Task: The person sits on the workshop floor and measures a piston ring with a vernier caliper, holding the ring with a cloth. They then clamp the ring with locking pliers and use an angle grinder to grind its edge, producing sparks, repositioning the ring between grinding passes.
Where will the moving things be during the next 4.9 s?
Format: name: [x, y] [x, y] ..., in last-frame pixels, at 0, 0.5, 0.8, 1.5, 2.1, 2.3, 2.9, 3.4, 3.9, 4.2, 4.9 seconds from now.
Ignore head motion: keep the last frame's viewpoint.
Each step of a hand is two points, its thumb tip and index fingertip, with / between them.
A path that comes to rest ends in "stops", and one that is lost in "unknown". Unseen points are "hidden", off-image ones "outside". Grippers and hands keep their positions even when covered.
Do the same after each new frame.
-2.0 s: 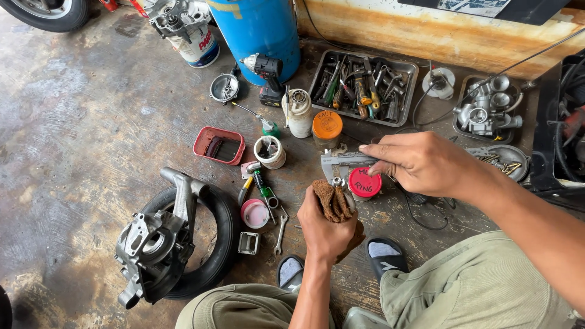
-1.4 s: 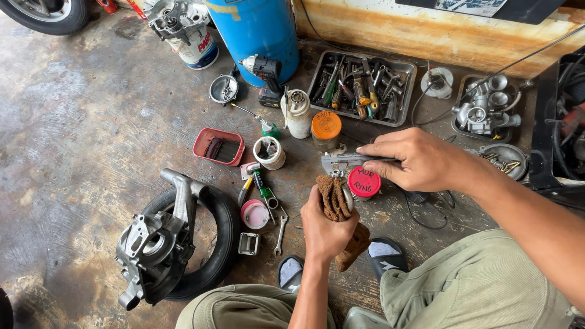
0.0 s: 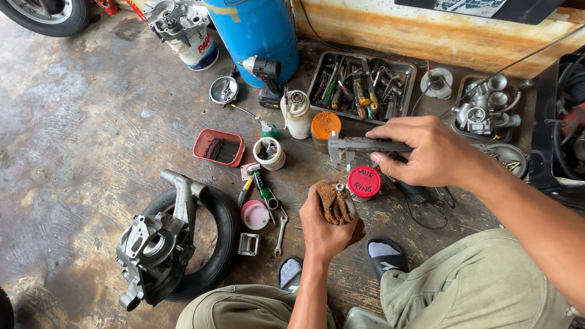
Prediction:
steel vernier caliper: [367, 145] [365, 152] [365, 157] [367, 156] [364, 153] [363, 149] [393, 154] [373, 170] [346, 149] stops
locking pliers with small metal ring: [347, 204] [350, 214] [352, 219] [353, 220] [353, 216] [342, 213] [318, 189] [319, 181] [340, 179] [336, 183] [345, 181]
brown cloth: [335, 208] [334, 214] [336, 217] [336, 218] [337, 216] [336, 218] [334, 216] [346, 205] [352, 202] [354, 210] [344, 207]
left hand: [353, 212]/[336, 184] [351, 218]/[337, 186] [356, 222]/[338, 188] [354, 224]/[339, 189] [352, 220]/[341, 191] [352, 212]/[338, 188] [329, 190]/[317, 186] [340, 180]/[338, 181] [351, 186]/[347, 184] [342, 176]/[341, 184] [346, 192]/[338, 183]
right hand: [379, 155]/[368, 139] [379, 161]/[368, 145] [382, 171]/[368, 147] [386, 171]/[366, 141] [372, 162]/[365, 134] [366, 161]/[366, 131] [389, 172]/[384, 162] [363, 190]/[361, 179] [352, 190]/[348, 186] [355, 198]/[345, 197] [389, 188]/[389, 180]

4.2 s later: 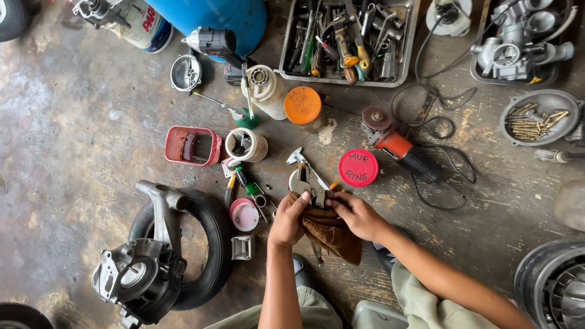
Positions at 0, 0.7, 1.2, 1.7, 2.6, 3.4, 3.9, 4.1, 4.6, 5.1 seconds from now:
locking pliers with small metal ring: [307, 195] [318, 190] [321, 183] [335, 191] [329, 197] [340, 195] [325, 198] [326, 200] [333, 203] [334, 203]
brown cloth: [329, 232] [319, 223] [326, 214] [338, 214] [330, 213] [343, 210] [368, 203] stops
left hand: [309, 190]/[311, 198] [320, 205]/[310, 194] [325, 200]/[313, 183] [330, 183]/[326, 189] [323, 183]/[319, 185] [318, 190]/[335, 183] [333, 195]/[326, 192] [330, 197]/[326, 194] [340, 205]/[336, 199] [339, 205]/[335, 200]
right hand: [335, 204]/[325, 203] [376, 182]/[375, 172] [363, 183]/[360, 175] [336, 212]/[335, 200] [341, 216]/[348, 194] [345, 207]/[345, 221] [356, 211]/[353, 211] [373, 190]/[367, 183] [355, 172]/[351, 173] [354, 177]/[352, 175]

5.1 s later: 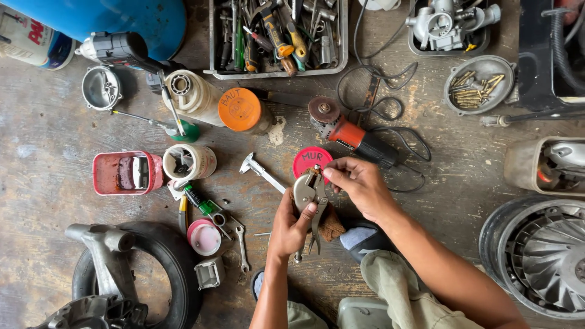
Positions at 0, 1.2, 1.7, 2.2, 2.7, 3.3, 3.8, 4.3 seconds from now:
locking pliers with small metal ring: [310, 202] [318, 203] [315, 212] [322, 217] [321, 214] stops
left hand: [315, 204]/[310, 199] [326, 201]/[321, 194] [321, 203]/[316, 196] [339, 219]/[326, 195] [342, 223]/[323, 193] [350, 219]/[321, 194] [345, 222]/[325, 199] [350, 220]/[329, 195]
right hand: [328, 173]/[325, 171] [353, 212]/[353, 199] [341, 188]/[336, 170] [335, 186]/[332, 181] [336, 186]/[335, 180] [335, 179]/[331, 172] [332, 192]/[332, 184] [333, 183]/[328, 180]

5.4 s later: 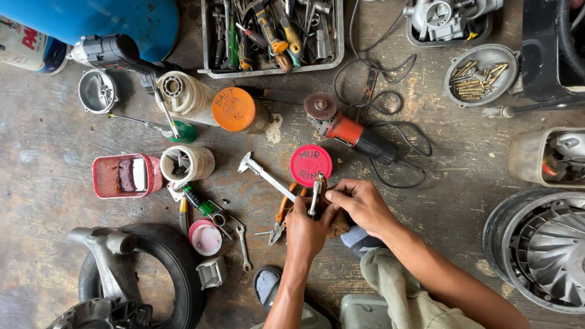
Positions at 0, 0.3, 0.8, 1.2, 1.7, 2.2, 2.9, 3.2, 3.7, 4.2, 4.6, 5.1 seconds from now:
locking pliers with small metal ring: [316, 201] [309, 196] [301, 170] [300, 166] [310, 164] [350, 195] [362, 197] [371, 206] [345, 186] [308, 168] [312, 163] [312, 163]
red and black angle grinder: [347, 131] [347, 131] [347, 131] [338, 128] [377, 132] [389, 141] [390, 147] [391, 151] [415, 140] [400, 161] [375, 165] [367, 170]
left hand: [338, 205]/[314, 205] [319, 207]/[300, 201] [302, 189]/[284, 173] [302, 184]/[284, 169] [319, 183]/[298, 169] [365, 204]/[348, 199] [373, 207]/[352, 197] [378, 214]/[354, 200] [350, 201]/[331, 185] [307, 187]/[292, 172] [315, 181]/[294, 165] [314, 181]/[294, 165]
right hand: [330, 197]/[328, 200] [329, 204]/[322, 203] [354, 180]/[354, 171] [340, 148]/[343, 117] [360, 145]/[370, 130] [394, 145]/[376, 141] [401, 156]/[386, 149] [404, 153]/[383, 158] [397, 149]/[398, 143] [385, 183]/[409, 151] [365, 190]/[390, 154] [363, 193]/[382, 160]

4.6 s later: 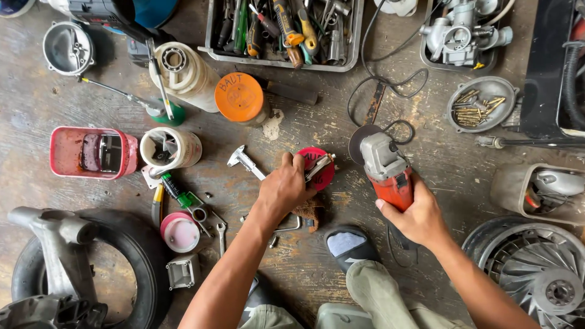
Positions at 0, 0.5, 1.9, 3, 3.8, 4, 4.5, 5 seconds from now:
red and black angle grinder: [392, 184] [383, 187] [379, 189] [379, 189] [378, 189] [379, 189] [388, 188] [381, 190]

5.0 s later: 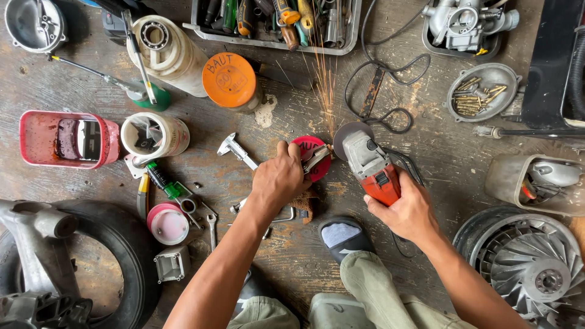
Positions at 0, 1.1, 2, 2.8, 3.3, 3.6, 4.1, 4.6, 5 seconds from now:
left hand: [312, 176]/[290, 160] [300, 163]/[291, 159] [289, 162]/[295, 162] stops

